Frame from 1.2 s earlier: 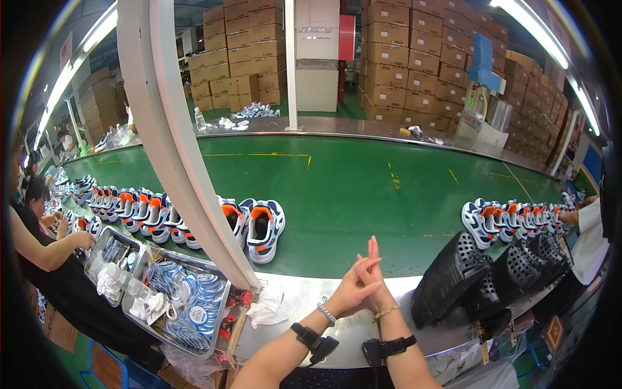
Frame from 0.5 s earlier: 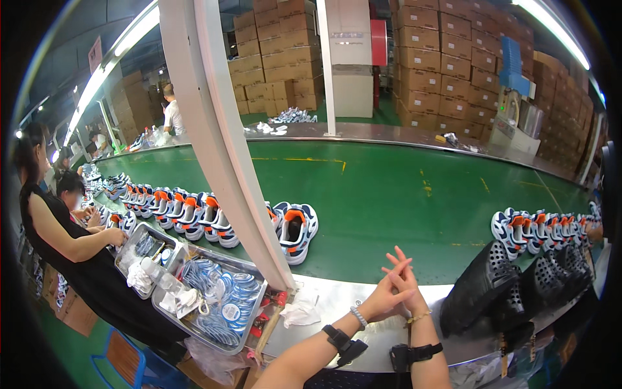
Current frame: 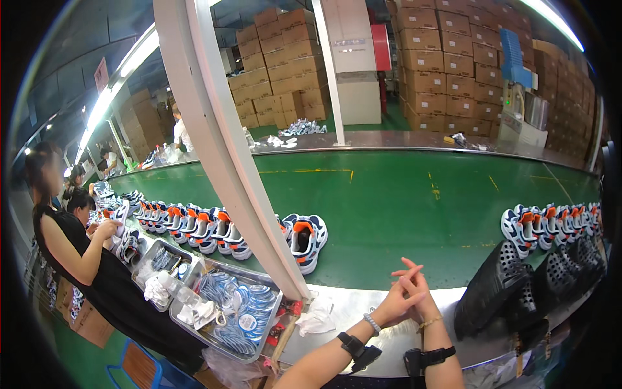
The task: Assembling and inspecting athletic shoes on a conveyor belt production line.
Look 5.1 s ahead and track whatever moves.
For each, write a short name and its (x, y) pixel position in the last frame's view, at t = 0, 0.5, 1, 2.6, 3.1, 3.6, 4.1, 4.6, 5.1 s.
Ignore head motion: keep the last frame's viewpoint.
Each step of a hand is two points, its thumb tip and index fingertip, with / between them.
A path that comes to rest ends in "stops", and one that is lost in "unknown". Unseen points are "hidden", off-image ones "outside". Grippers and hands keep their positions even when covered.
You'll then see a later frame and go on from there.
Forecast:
left hand: (423, 297)/(418, 267) (422, 295)/(419, 268) (430, 358)/(442, 347) outside outside outside outside outside (419, 288)/(421, 277)
right hand: (400, 280)/(403, 261) (399, 277)/(414, 254) unknown

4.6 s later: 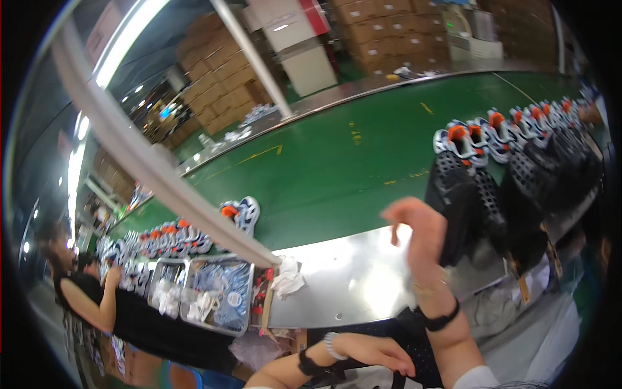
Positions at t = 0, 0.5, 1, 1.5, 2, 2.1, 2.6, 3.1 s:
left hand: (405, 362)/(407, 373) (365, 228)/(367, 217) (363, 229)/(367, 220) (372, 233)/(366, 220) (370, 233)/(366, 222) (369, 231)/(366, 222) (366, 228)/(365, 219) (364, 234)/(369, 228)
right hand: (415, 207)/(384, 220) (368, 207)/(364, 217) (361, 213)/(357, 214) (357, 216)/(345, 220) stops

